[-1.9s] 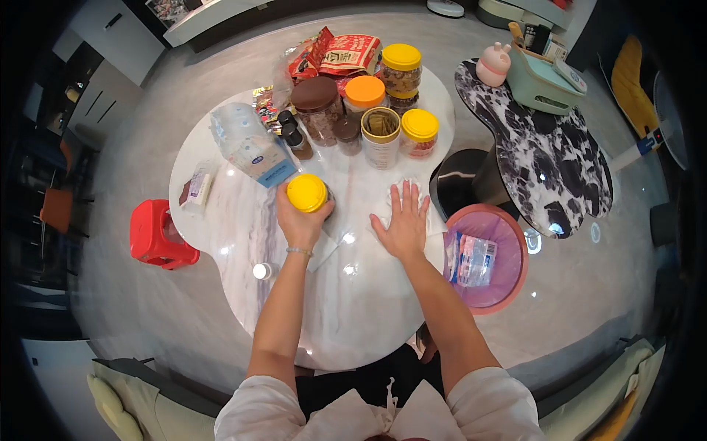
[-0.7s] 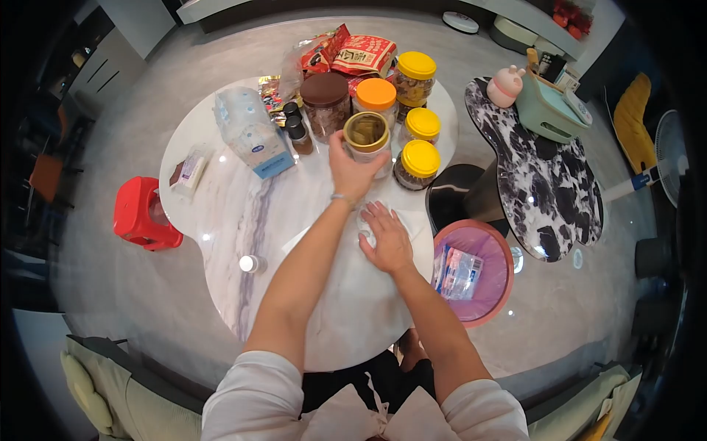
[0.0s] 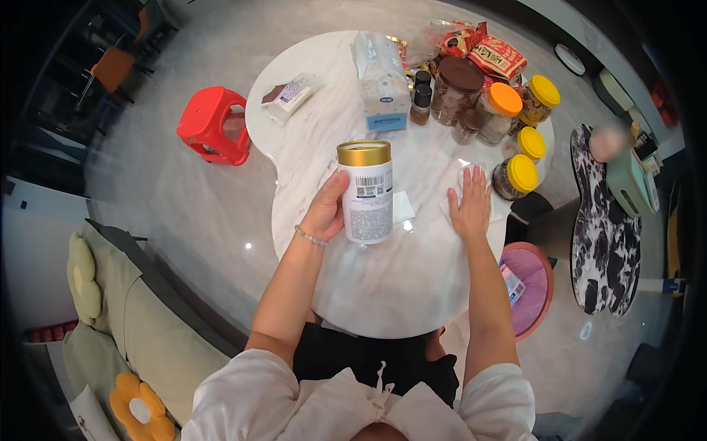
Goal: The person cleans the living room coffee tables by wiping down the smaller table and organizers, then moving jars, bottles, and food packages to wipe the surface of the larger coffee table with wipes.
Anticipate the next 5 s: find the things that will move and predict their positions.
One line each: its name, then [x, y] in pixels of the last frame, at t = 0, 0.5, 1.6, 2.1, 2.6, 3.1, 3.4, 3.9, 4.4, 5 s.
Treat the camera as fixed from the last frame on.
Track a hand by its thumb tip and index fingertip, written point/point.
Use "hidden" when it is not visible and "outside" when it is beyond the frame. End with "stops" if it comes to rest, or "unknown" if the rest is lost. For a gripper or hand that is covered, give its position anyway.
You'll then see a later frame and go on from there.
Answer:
white canister with gold lid: [366, 192] [451, 138] [496, 143] stops
small brown-lidded jar: [466, 127] hidden [383, 163] [457, 129] [457, 135] stops
white wet wipe: [470, 187] [438, 212] [449, 148] [457, 217] [474, 221] [438, 193] [390, 236] [441, 233] [373, 158] [430, 243]
folded white tissue: [402, 206] [402, 206] [402, 206] [395, 209] [388, 213] [318, 251] [456, 267] hidden hidden hidden
small white pill bottle: [335, 205] [335, 205] [335, 205] [335, 205] [335, 205] [335, 205] [335, 205] [335, 205] [244, 211] [245, 212]
left hand: [338, 169]/[365, 165] [469, 158]/[437, 120] [402, 169]/[372, 146] [467, 138]/[449, 110] [398, 227]/[380, 195] [312, 253]/[315, 245] [443, 271]/[451, 256] [350, 220]/[314, 207] [258, 208]/[245, 202] [251, 207]/[238, 201]
right hand: [451, 190]/[468, 170] [417, 224]/[418, 202] [436, 136]/[453, 127] [441, 230]/[442, 211] [450, 226]/[470, 202] [423, 196]/[423, 178] [368, 253]/[371, 228] [405, 239]/[428, 207] [347, 179]/[358, 145] [412, 250]/[414, 225]

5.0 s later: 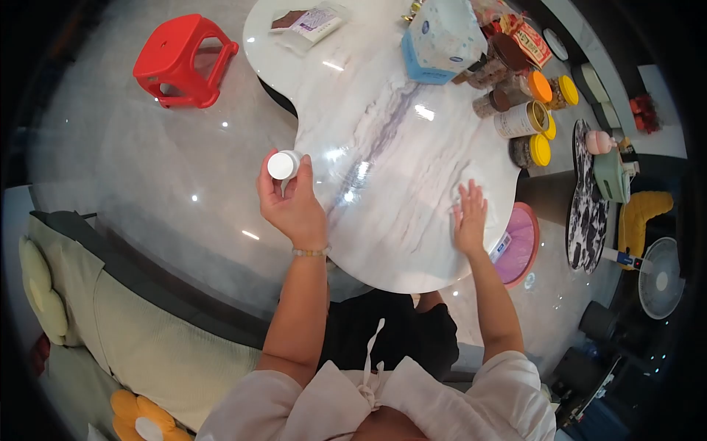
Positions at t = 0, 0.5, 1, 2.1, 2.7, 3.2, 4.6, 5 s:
white wet wipe: [468, 201] [335, 162] [474, 237] [390, 95] [471, 177] [511, 232] [495, 214] [387, 265]
small white pill bottle: [284, 165] [287, 162] [310, 165] [281, 161] [311, 160] [415, 172] stops
left hand: [305, 159]/[278, 150] [311, 156]/[285, 146] [333, 162]/[304, 150] [299, 158]/[273, 147] [334, 156]/[309, 144] [421, 180]/[415, 159] [378, 163]/[360, 154] [398, 178]/[383, 168]
right hand: [449, 206]/[453, 183] [305, 182]/[310, 151] [449, 249]/[461, 227] [358, 107]/[380, 81] [327, 252]/[309, 235] [500, 253]/[502, 231] [469, 222]/[490, 203] [367, 277]/[376, 247]

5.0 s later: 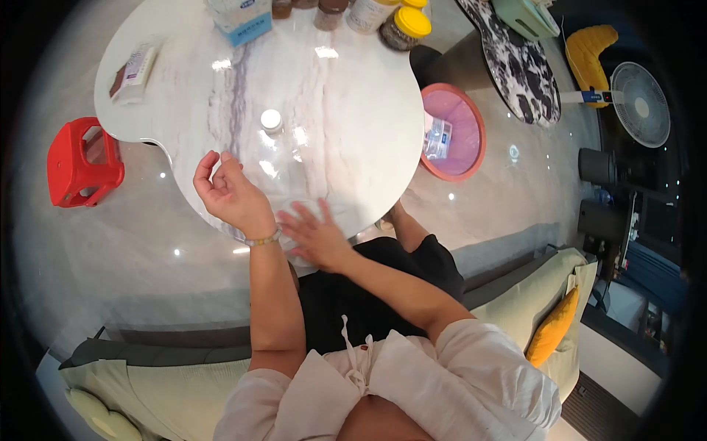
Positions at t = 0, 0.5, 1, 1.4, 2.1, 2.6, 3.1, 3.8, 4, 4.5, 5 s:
white wet wipe: [309, 224] [384, 164] [206, 134] [192, 96] [205, 93] [171, 7] [103, 97] [101, 71] [125, 127] [170, 22] [237, 89]
white and purple snack packet: [134, 73] [134, 73] [134, 73] [134, 73] [131, 70] [60, 136] [55, 175] [63, 157] [80, 89] [120, 45] [116, 49]
blue and white tissue pack: [240, 18] [240, 18] [240, 18] [240, 18] [240, 18] [240, 18] [240, 18] [240, 18] [240, 18] [240, 18] [255, 6]
left hand: [225, 155]/[213, 155] [183, 239]/[180, 240] [178, 230]/[172, 232] [165, 164]/[135, 177] [128, 78]/[121, 63] [65, 136]/[58, 136] [58, 167]/[51, 175] [69, 149]/[62, 153] [86, 92]/[77, 90] [121, 57]/[111, 43] outside
right hand: [298, 244]/[287, 214] [355, 186]/[380, 153] [203, 179]/[201, 135] [188, 177]/[186, 100] [176, 163]/[188, 98] [156, 22]/[167, 4] [98, 110]/[97, 97] [101, 85]/[100, 76] [120, 142]/[119, 141] [154, 41]/[156, 26] [222, 91]/[241, 77]

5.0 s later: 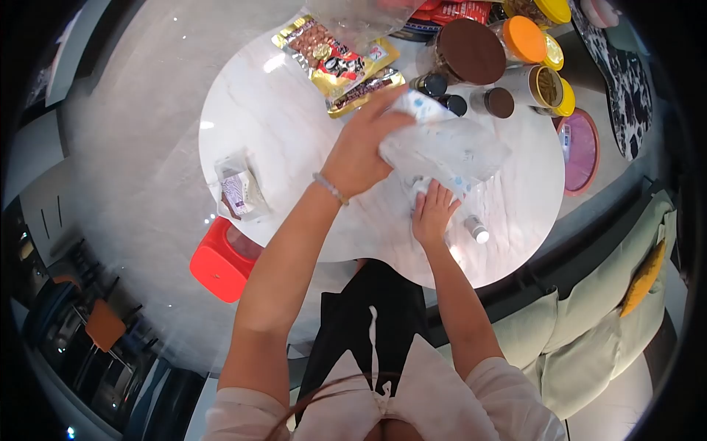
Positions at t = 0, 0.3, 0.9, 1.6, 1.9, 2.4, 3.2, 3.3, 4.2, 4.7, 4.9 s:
white wet wipe: [431, 196] [436, 166] [436, 168] [438, 167] [436, 167] [382, 124] [304, 111] [306, 83] [393, 143] [447, 166] [446, 172]
blue and white tissue pack: [442, 143] [335, 213] stops
clear plastic bag: [365, 15] [365, 15] outside [320, 74] [327, 85] [209, 157] [187, 265] [188, 268] [297, 107] [314, 88] [323, 90]
large gold peanut pouch: [331, 57] [331, 57] [331, 57] [331, 57] [334, 46] [203, 106] [163, 217] [165, 221] [303, 65] [322, 64] [312, 57]
gold and brown snack pouch: [366, 92] [366, 92] [366, 92] [366, 92] [366, 92] [265, 127] [231, 227] [232, 232] [342, 123] [357, 122] [359, 124]
left hand: [401, 162]/[411, 127] [321, 237]/[316, 222] [418, 7]/outside [293, 38]/[295, 42] [308, 53]/[309, 67] [193, 127]/[216, 120] [146, 233]/[168, 217] [148, 238]/[167, 225] [281, 75]/[284, 71] [376, 79]/[330, 15] [470, 123]/[434, 69]
right hand: [417, 201]/[426, 180] [414, 185]/[444, 163] [392, 206]/[444, 164] [394, 208]/[443, 163] [395, 205]/[441, 165] [371, 147]/[377, 111] [313, 131]/[286, 118] [309, 101]/[286, 86] [396, 166]/[374, 143] [426, 185]/[441, 159] [422, 185]/[440, 159]

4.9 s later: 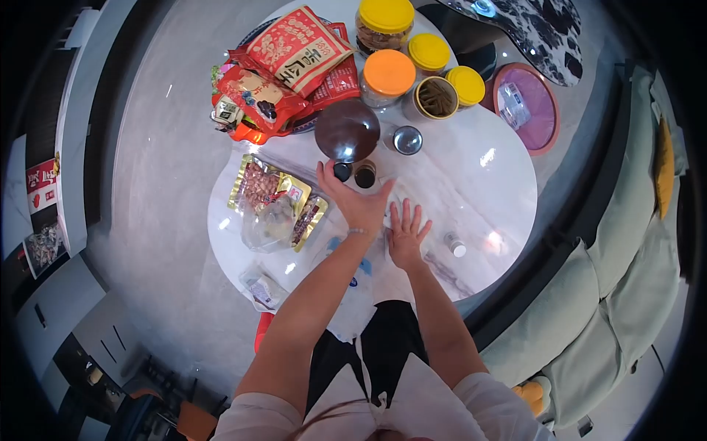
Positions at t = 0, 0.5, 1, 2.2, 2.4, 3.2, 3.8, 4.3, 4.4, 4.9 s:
small brown-lidded jar: [405, 140] [405, 140] [405, 140] [405, 140] [405, 140] [372, 148] [356, 110] [353, 119] [352, 121] [350, 127]
white wet wipe: [404, 212] hidden hidden [362, 152] [374, 160] [390, 162] [399, 145] [405, 180] [416, 170] [526, 160]
black-capped brown spice bottle: [365, 175] [358, 230] [360, 239] stops
black-capped pale spice bottle: [342, 172] [342, 218] [343, 224] stops
large brown-lidded jar: [347, 131] [347, 131] [350, 127] [283, 187] [308, 161] [299, 158] stops
left hand: [384, 180]/[331, 161] [371, 231]/[342, 209] [385, 156]/[341, 101] [290, 212]/[250, 163] [323, 183]/[296, 132] [392, 159]/[375, 120] [370, 123]/[350, 86] [359, 128]/[349, 113] [366, 136]/[354, 113] [274, 282]/[253, 277]

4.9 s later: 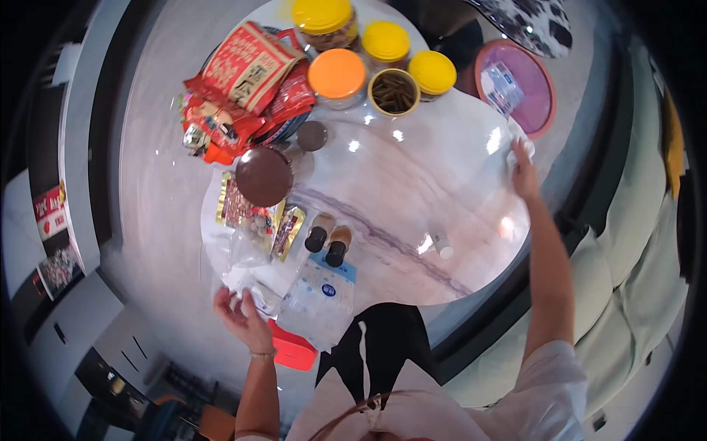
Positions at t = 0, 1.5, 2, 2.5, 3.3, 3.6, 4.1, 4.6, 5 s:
white wet wipe: [519, 146] [476, 143] [446, 157] [358, 254] [512, 204] [481, 135] [432, 276] [518, 163] [461, 243]
small white pill bottle: [442, 245] [442, 245] [442, 245] [442, 245] [442, 245] [433, 244] [352, 304] [404, 173] [401, 173]
blue and white tissue pack: [318, 300] [318, 300] [318, 300] [312, 309] [326, 212] stops
black-capped brown spice bottle: [337, 246] [373, 133] [364, 139] stops
black-capped pale spice bottle: [319, 233] [360, 113] stops
left hand: [251, 296]/[232, 292] [380, 143]/[375, 131] [299, 335]/[244, 314] [294, 315]/[284, 310] [426, 283]/[381, 280] [442, 241]/[420, 241] [360, 297]/[342, 297] [410, 180]/[400, 163] [418, 293]/[399, 286]
right hand: [514, 168]/[509, 138] [444, 201]/[463, 135] [410, 201]/[439, 137] [352, 270]/[336, 259] [507, 214]/[494, 200] [486, 143]/[465, 127] [428, 289]/[413, 281] [504, 187]/[511, 162] [442, 269]/[446, 239]

